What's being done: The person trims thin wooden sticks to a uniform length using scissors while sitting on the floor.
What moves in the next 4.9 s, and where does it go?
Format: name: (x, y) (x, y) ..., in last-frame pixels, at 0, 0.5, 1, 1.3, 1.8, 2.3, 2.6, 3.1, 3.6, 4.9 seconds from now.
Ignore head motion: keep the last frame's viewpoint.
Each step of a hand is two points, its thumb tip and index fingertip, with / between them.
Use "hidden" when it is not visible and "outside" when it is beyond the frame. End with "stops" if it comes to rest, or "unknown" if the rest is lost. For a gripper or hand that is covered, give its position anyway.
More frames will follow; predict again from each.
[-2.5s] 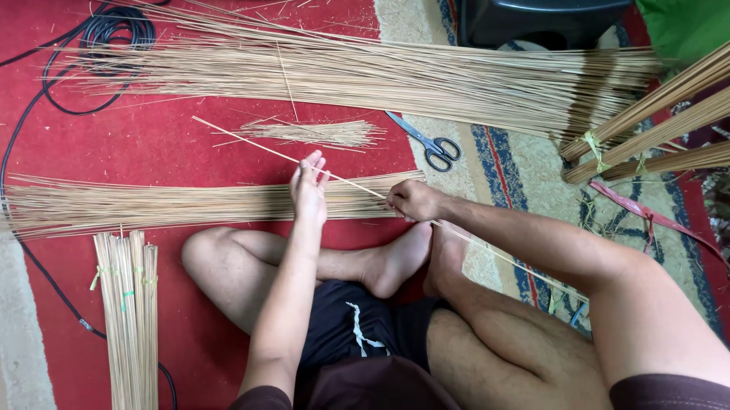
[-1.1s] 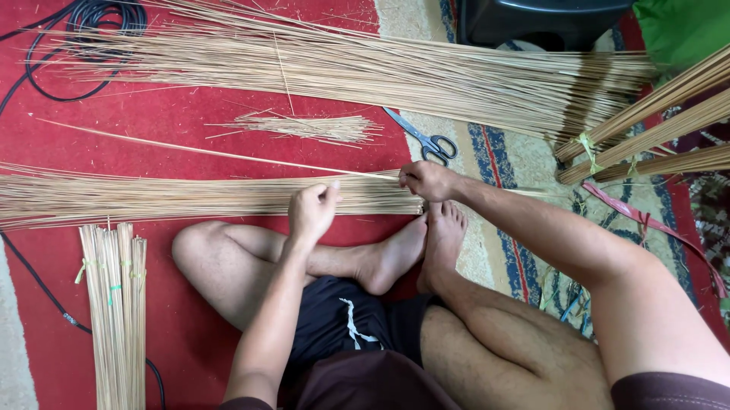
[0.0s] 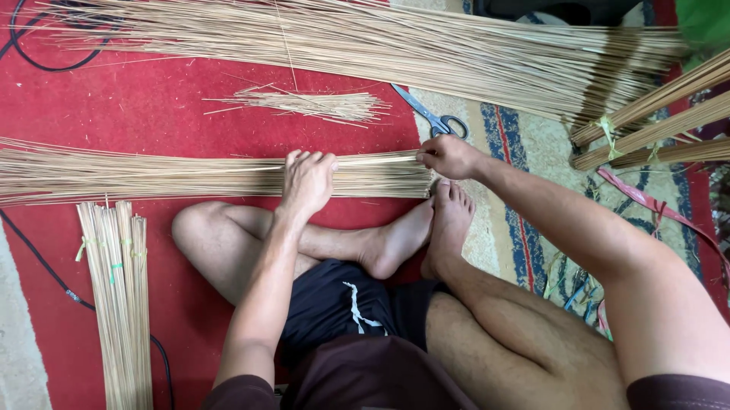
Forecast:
short stick offcut: (286, 48) (286, 48) (286, 48) (286, 48) (286, 48) (286, 48) (286, 48) (286, 48) (298, 83) hidden
left hand: (329, 170)/(331, 169) (311, 173)/(311, 173) (311, 175)/(307, 173) (314, 178)/(309, 173) (318, 180)/(318, 178) (320, 180)/(317, 173) (318, 175)/(314, 166) (302, 102)/(296, 83) (300, 99)/(303, 95) (367, 99)/(356, 79)
right hand: (420, 160)/(424, 166) (430, 159)/(426, 156) (426, 168)/(427, 163) (422, 178)/(425, 171) (417, 176)/(419, 171) (428, 176)/(431, 173) (442, 158)/(438, 154) (405, 135)/(398, 127) (409, 113)/(406, 108) (430, 136)/(431, 140)

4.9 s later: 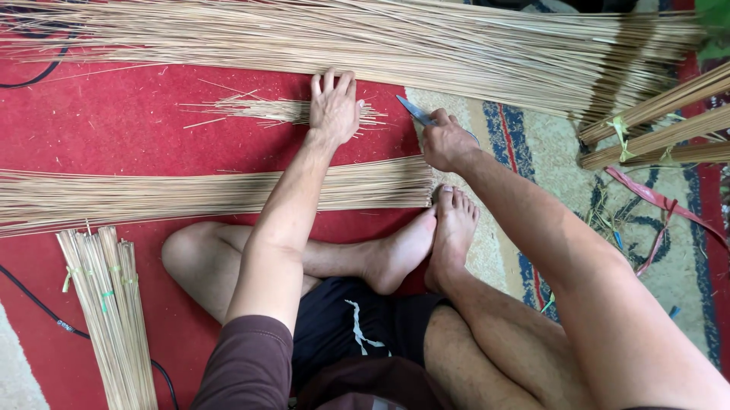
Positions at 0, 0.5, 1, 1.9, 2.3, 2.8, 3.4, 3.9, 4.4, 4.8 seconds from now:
long thin wooden stick: hidden hidden (295, 110) (250, 150) (219, 171) (207, 168) (200, 175) (223, 185) hidden hidden
left hand: (359, 102)/(347, 81) (356, 106)/(344, 85) (322, 133)/(315, 113) (328, 145)/(325, 145) (368, 164)/(363, 158) (327, 158)/(323, 158) (342, 162)/(338, 162) (338, 175)/(340, 172) (344, 188)/(349, 184) (341, 191)/(350, 182)
right hand: (428, 140)/(429, 143) (420, 119)/(424, 100) (427, 121)/(433, 120) (430, 140)/(435, 137) (405, 163)/(407, 160) (431, 157)/(434, 155) (419, 156)/(427, 155) (419, 167)/(423, 162) (425, 182)/(431, 179) (425, 179)/(428, 174)

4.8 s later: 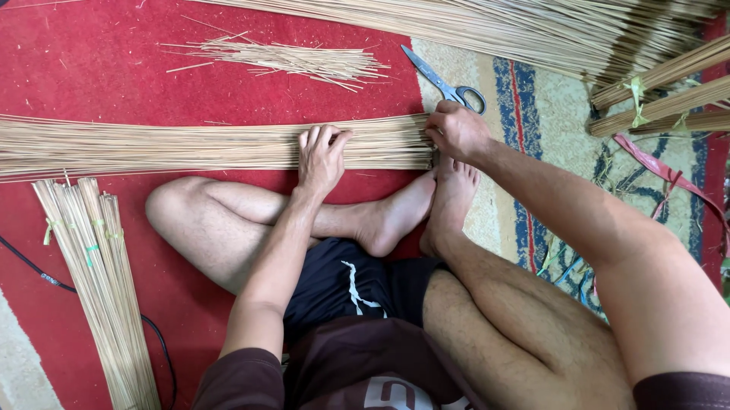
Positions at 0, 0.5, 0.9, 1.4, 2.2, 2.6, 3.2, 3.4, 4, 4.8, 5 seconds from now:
long thin wooden stick: hidden hidden hidden (200, 105) (222, 112) (226, 129) (222, 133) (210, 117) (204, 64) (267, 77) (300, 86)
left hand: (342, 143)/(352, 133) (338, 142)/(351, 132) (342, 139)/(346, 136) (345, 86)/(349, 84) (352, 79)/(358, 84) (361, 85)/(367, 97) (360, 92)/(364, 106) (371, 109)/(376, 116) (346, 103)/(344, 102) (361, 110)/(357, 111) (393, 130)/(388, 129)
right hand: (428, 135)/(432, 130) (424, 140)/(430, 135) (425, 134)/(431, 131) (454, 61)/(463, 47) (460, 54)/(472, 40) (464, 56)/(477, 39) (455, 64)/(470, 52) (421, 94)/(422, 79) (432, 123)/(435, 130) (427, 148)/(431, 148) (413, 141)/(407, 145)

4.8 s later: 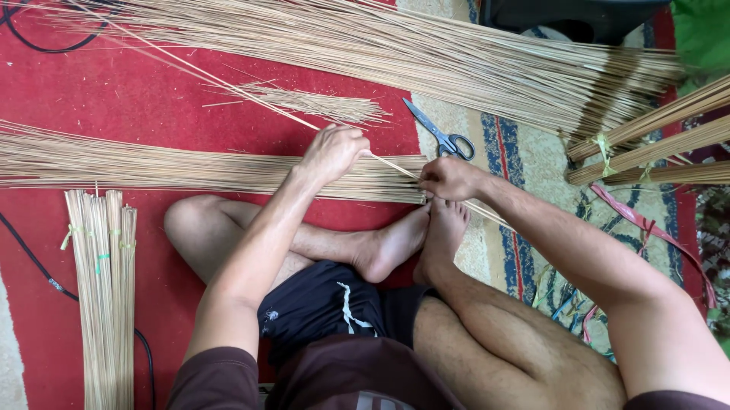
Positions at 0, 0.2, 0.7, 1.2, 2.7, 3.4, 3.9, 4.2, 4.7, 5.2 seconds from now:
black-handled scissors: (441, 139) (441, 139) (441, 139) (441, 139) (441, 139) (441, 139) (444, 130) (439, 130) (392, 118) (368, 144)
long thin wooden stick: (285, 115) (314, 125) (359, 149) (353, 148) (413, 188) (403, 200) (404, 202) (399, 197) (403, 198) (406, 201)
left hand: (366, 151)/(362, 151) (394, 170)/(389, 169) (379, 161)/(376, 162) (363, 154)/(359, 154) (340, 138)/(306, 108) (311, 134)/(296, 117) (319, 138)/(309, 133) (321, 137)/(315, 132) (327, 136)/(322, 130) (331, 138)/(323, 133)
right hand: (425, 189)/(427, 189) (412, 181)/(406, 185) (414, 188)/(415, 193) (424, 191)/(425, 200) (389, 166)/(382, 175) (399, 167)/(401, 169) (456, 149)/(474, 130) (450, 155)/(467, 141) (407, 150)/(409, 136) (383, 164)/(409, 157)

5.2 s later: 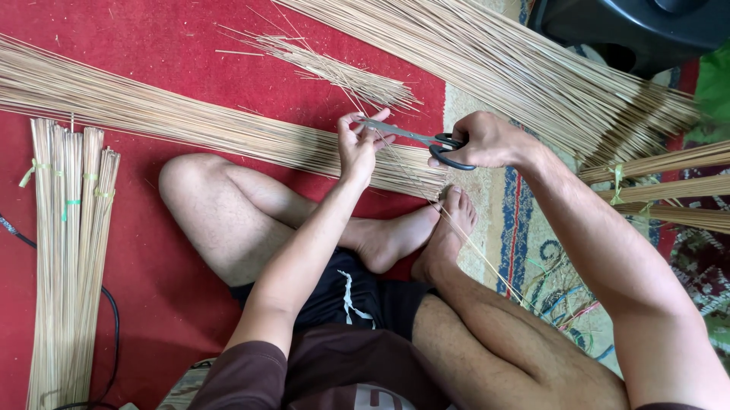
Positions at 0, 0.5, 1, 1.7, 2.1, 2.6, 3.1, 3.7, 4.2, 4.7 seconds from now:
black-handled scissors: (427, 140) (430, 134) (432, 134) (438, 136) (433, 130) (433, 129) (433, 128) (470, 118) (479, 127) (479, 127)
long thin wooden stick: (433, 200) (435, 205) (435, 206) (434, 208) (435, 210) (435, 214) (435, 216) (453, 231) (471, 229) (429, 164)
left hand: (369, 123)/(359, 115) (371, 125)/(364, 116) (373, 126)/(366, 119) (378, 128)/(371, 122) (378, 128)/(373, 123) (379, 131)/(374, 127) (380, 132)/(375, 129) (369, 129)/(362, 122) (366, 103)/(365, 92) (378, 102)/(381, 96)
right hand: (436, 163)/(461, 160) (444, 158)/(468, 155) (447, 153)/(471, 153) (445, 152)/(474, 153) (449, 149)/(475, 146) (448, 145)/(476, 141) (450, 143)/(476, 140) (471, 138)/(490, 142) (439, 150)/(435, 155) (415, 148)/(408, 155)

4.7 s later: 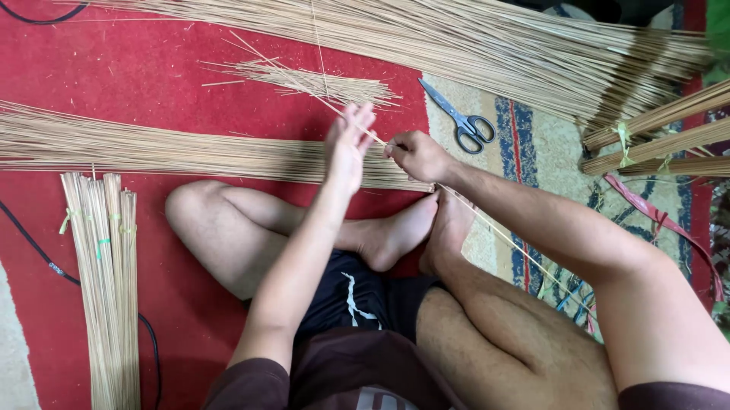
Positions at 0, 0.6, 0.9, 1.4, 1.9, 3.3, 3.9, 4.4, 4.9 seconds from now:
long thin wooden stick: (411, 163) (341, 127) (272, 104) (247, 92) (210, 112) hidden hidden hidden hidden
left hand: (346, 112)/(353, 104) (335, 126)/(345, 116) (334, 126)/(339, 115) (372, 141)/(374, 131) (353, 143)/(363, 151) (355, 159)/(355, 156) (339, 170)/(345, 157) (334, 169)/(335, 160) (337, 162)/(340, 152)
right hand: (393, 149)/(389, 158) (394, 157)/(398, 164) (399, 156)/(404, 165) (392, 154)/(397, 162) (424, 143)/(430, 146) (436, 160)/(436, 155) stops

